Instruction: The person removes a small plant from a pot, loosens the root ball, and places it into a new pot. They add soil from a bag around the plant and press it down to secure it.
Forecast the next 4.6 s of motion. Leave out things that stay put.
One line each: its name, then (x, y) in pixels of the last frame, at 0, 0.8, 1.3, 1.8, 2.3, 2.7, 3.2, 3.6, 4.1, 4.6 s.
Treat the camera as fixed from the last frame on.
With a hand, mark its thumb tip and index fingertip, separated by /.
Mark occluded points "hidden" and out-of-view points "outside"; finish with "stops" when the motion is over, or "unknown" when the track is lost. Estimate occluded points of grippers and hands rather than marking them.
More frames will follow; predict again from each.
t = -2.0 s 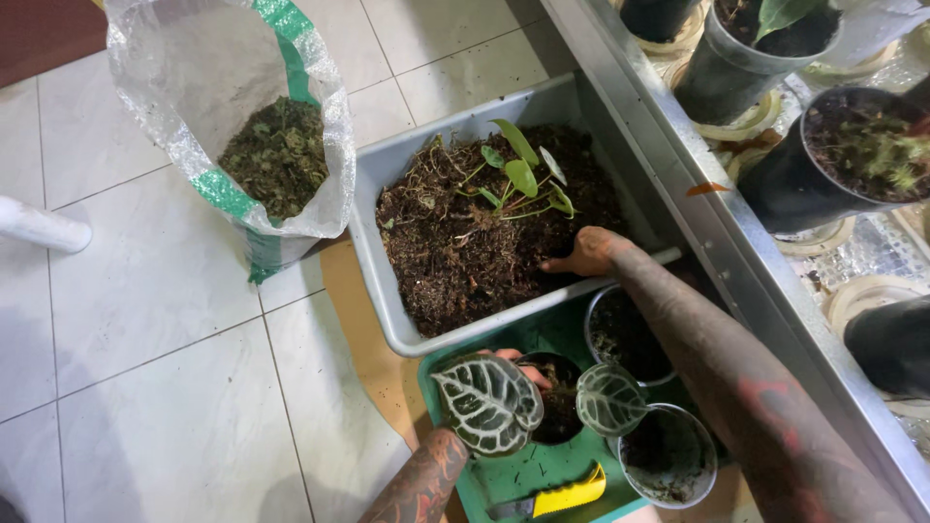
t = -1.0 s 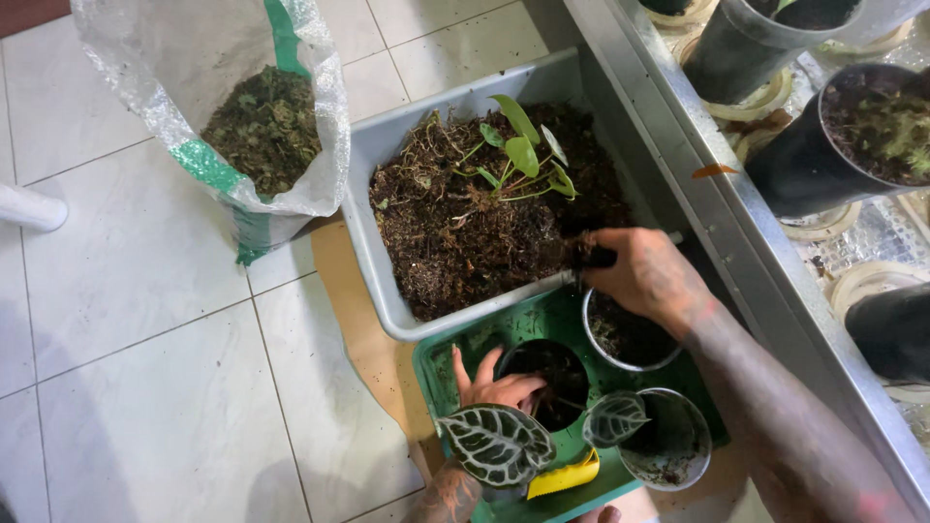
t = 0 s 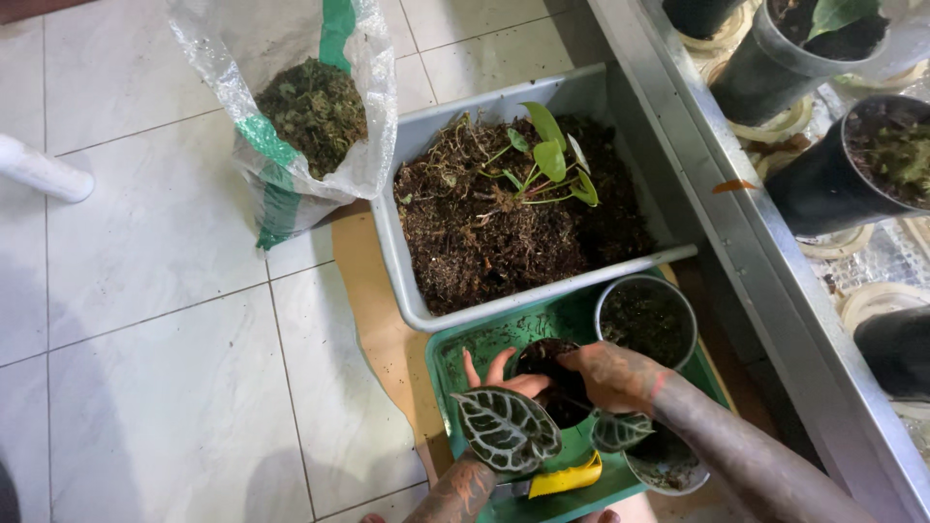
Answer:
small plant with white-veined leaves: (532, 426) (532, 383) (532, 393) (529, 388) (529, 367) (528, 381) (539, 348) (549, 335) (547, 352) (553, 352)
handful of potting soil: hidden hidden hidden hidden hidden (625, 221) (630, 255) (558, 404) (563, 395) (572, 392)
left hand: (542, 391)/(545, 371) (554, 383)/(554, 352) (549, 385)/(548, 355) (543, 383)/(544, 355) (542, 380)/(543, 355) (543, 377)/(541, 351) (547, 370)/(540, 344) (554, 374)/(539, 340) (530, 381)/(529, 377) (525, 401)/(519, 383)
right hand: (605, 381)/(568, 357) (621, 283)/(599, 271) (611, 230)/(607, 210) (596, 260)/(620, 256) (609, 256)/(622, 249) (624, 238)/(630, 226) (620, 274)/(622, 254) (566, 431)/(563, 393) (572, 443)/(555, 409) (586, 456)/(565, 417)

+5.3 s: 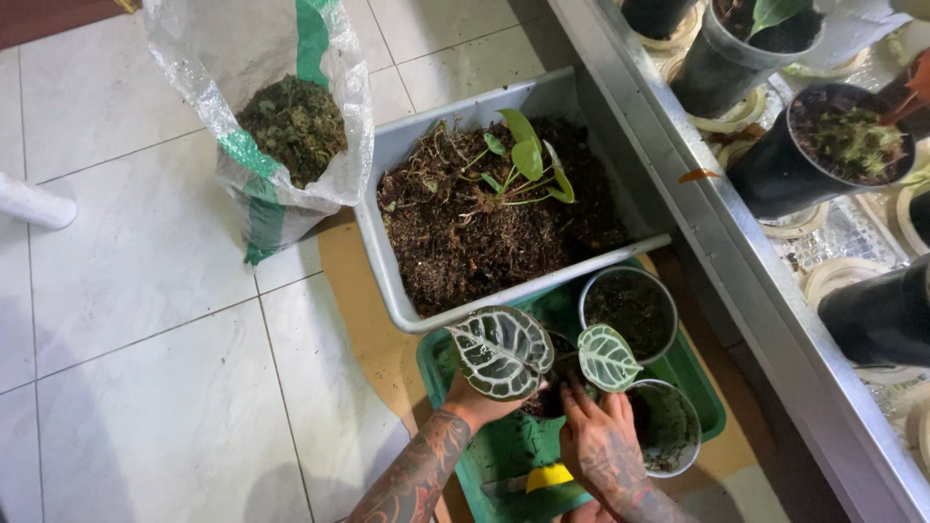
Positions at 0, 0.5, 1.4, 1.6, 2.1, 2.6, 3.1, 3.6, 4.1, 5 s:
small plant with white-veined leaves: (527, 354) (536, 374) (536, 357) (531, 361) (533, 364) (536, 366) (537, 366) (536, 369) (524, 363) (518, 363)
handful of potting soil: hidden hidden hidden hidden hidden hidden hidden (545, 239) (638, 248) (584, 371)
left hand: (540, 385)/(531, 357) (474, 335)/(511, 331) (519, 364)/(522, 356) (507, 360)/(506, 344) (521, 368)/(517, 353) (507, 379)/(507, 364) (502, 353)/(499, 349) (517, 394)/(514, 380) (605, 375)/(599, 404) (534, 370)/(538, 406)
right hand: (574, 425)/(569, 385) (568, 434)/(546, 397) (499, 272)/(470, 261) (444, 271)/(410, 284) (458, 283)/(413, 284) (493, 264)/(477, 265) (504, 269)/(496, 246) (539, 255)/(536, 232) (635, 259)/(632, 240) (584, 387)/(596, 339)

